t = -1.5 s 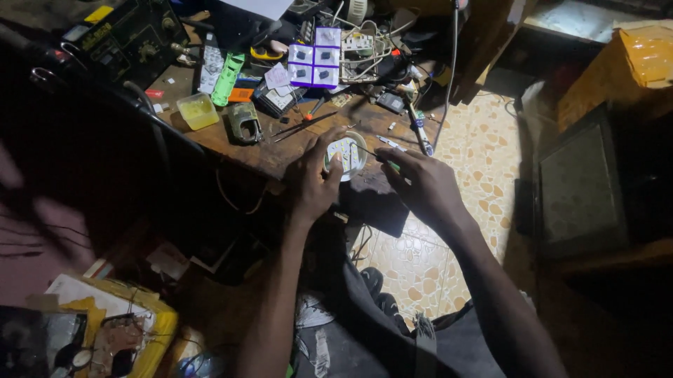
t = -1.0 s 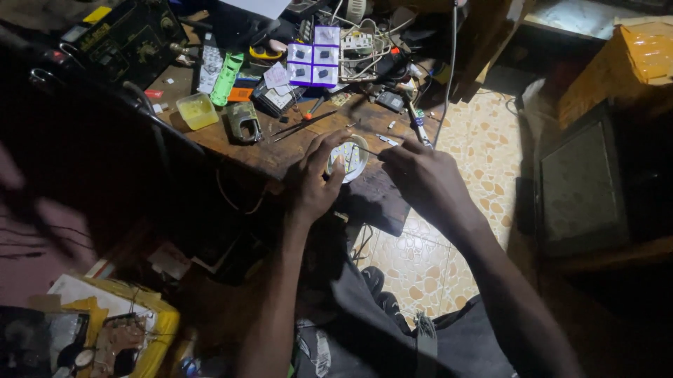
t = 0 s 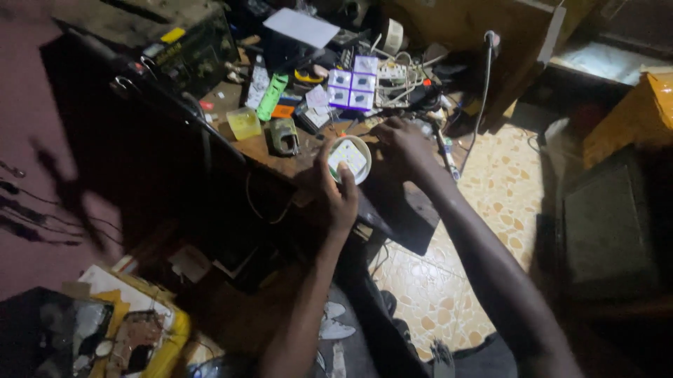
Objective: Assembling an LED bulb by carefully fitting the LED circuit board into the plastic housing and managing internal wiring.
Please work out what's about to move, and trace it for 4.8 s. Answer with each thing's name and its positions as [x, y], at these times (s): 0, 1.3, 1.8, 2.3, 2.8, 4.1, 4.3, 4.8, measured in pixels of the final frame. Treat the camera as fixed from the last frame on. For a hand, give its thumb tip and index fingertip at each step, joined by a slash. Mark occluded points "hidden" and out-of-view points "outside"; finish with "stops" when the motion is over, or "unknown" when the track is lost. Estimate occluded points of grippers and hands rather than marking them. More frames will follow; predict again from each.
white LED bulb housing with circuit board: [348, 161] [356, 161] [357, 163] [367, 167] [368, 166] [374, 167] stops
dark metal tweezers: hidden [442, 181] [444, 226] [398, 183] [387, 167] [394, 171] [392, 181] [397, 173]
left hand: [340, 164]/[333, 141] [352, 164]/[349, 138] [349, 163]/[346, 138] [361, 167]/[365, 144] [362, 165]/[366, 141] [368, 169]/[376, 145] [374, 173]/[386, 152] [367, 171]/[373, 144]
right hand: [377, 149]/[376, 140] [458, 160]/[444, 161] [459, 253]/[451, 227] [384, 218]/[396, 186] [392, 184]/[386, 165] [390, 200]/[390, 177] [390, 191]/[388, 187] [405, 194]/[400, 179]

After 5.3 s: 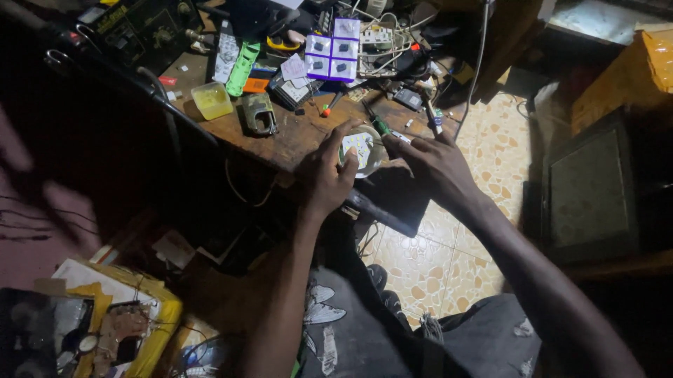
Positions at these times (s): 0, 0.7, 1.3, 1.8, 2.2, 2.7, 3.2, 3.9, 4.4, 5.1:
dark metal tweezers: [387, 145] [386, 143] [386, 151] [427, 141] [407, 146] [387, 149] stops
right hand: [398, 164]/[389, 143] [397, 160]/[390, 145] [383, 175]/[380, 155] [429, 148]/[423, 157] [405, 162]/[403, 177] [393, 179]/[396, 160] [414, 164]/[396, 151] [414, 160]/[383, 142] [410, 158]/[392, 149] [404, 152]/[399, 149]

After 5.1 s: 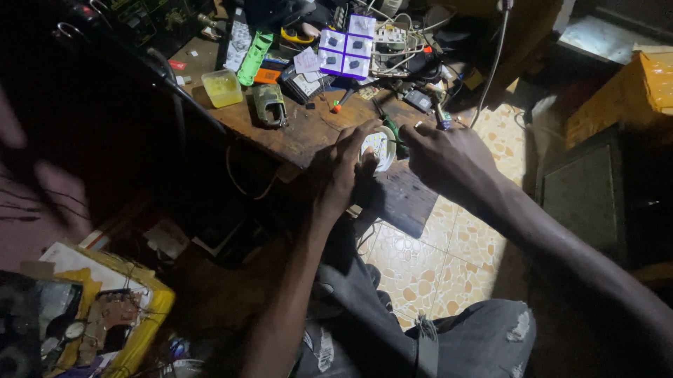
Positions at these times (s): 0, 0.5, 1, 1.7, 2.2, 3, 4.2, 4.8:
right hand: [416, 152]/[411, 148] [426, 158]/[406, 147] [421, 159]/[412, 151] [431, 143]/[420, 139] [433, 153]/[423, 155] [420, 156]/[415, 159] [417, 153]/[410, 148] [416, 150]/[410, 144]

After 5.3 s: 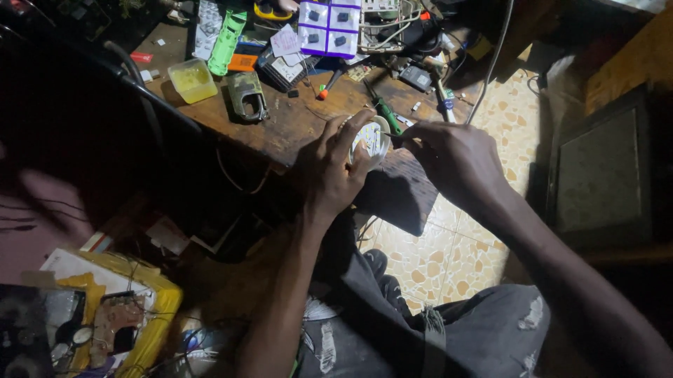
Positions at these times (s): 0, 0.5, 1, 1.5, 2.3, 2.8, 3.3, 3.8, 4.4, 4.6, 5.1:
dark metal tweezers: [397, 136] [396, 135] [395, 135] [395, 136] [397, 133] [396, 133] [390, 132] [394, 133] [391, 133] [390, 131] [383, 130]
right hand: [409, 143]/[401, 137] [411, 144]/[402, 137] [412, 144]/[403, 138] [414, 141]/[402, 137] [410, 140]/[399, 131] [410, 143]/[399, 135] [415, 152]/[395, 139] [418, 156]/[406, 146] [414, 146]/[402, 138] [411, 137]/[403, 136] [410, 140]/[405, 148]

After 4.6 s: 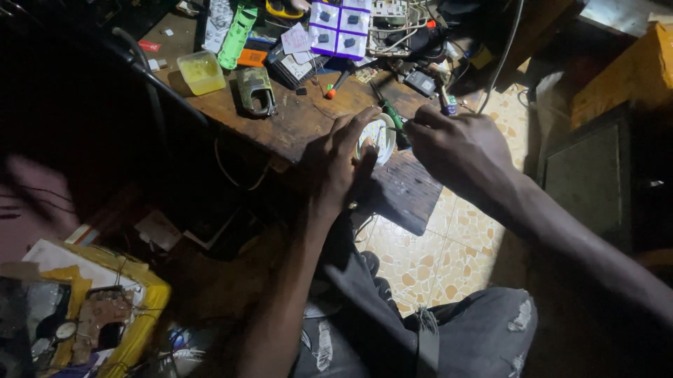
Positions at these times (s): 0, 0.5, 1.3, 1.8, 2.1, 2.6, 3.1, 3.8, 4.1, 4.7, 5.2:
dark metal tweezers: [400, 130] [394, 129] [403, 133] [401, 133] [404, 133] [405, 129] [399, 129] [411, 129] [439, 189] [450, 228] [421, 234]
right hand: [420, 137]/[412, 136] [420, 140]/[414, 147] [415, 147]/[402, 133] [423, 149]/[411, 144] [425, 142]/[414, 137] [421, 137]/[419, 138] [423, 134]/[418, 143] [423, 133]/[417, 133] [434, 198]/[424, 186] [459, 238]/[438, 216] [433, 251]/[424, 247]

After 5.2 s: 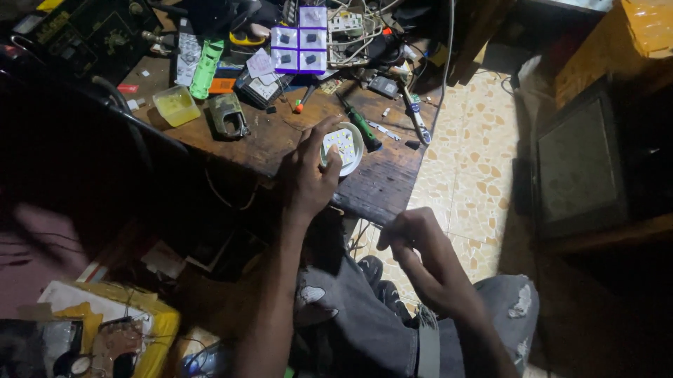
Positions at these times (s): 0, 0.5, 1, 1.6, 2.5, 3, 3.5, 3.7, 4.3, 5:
dark metal tweezers: [385, 228] [416, 244] [409, 189] hidden hidden hidden hidden hidden [374, 117] [374, 117]
small screwdriver with orange cap: [305, 99] [305, 99] [305, 99] [305, 99] [305, 99] [305, 99] [346, 112] [367, 119] [425, 139] [415, 151]
right hand: [397, 242]/[390, 239] [400, 251]/[403, 242] [433, 206]/[395, 189] [432, 214]/[407, 190] [384, 185]/[382, 189] [356, 96]/[359, 90] [311, 103]/[300, 95] [306, 106]/[302, 93] [421, 129]/[428, 135] [409, 144]/[417, 145]

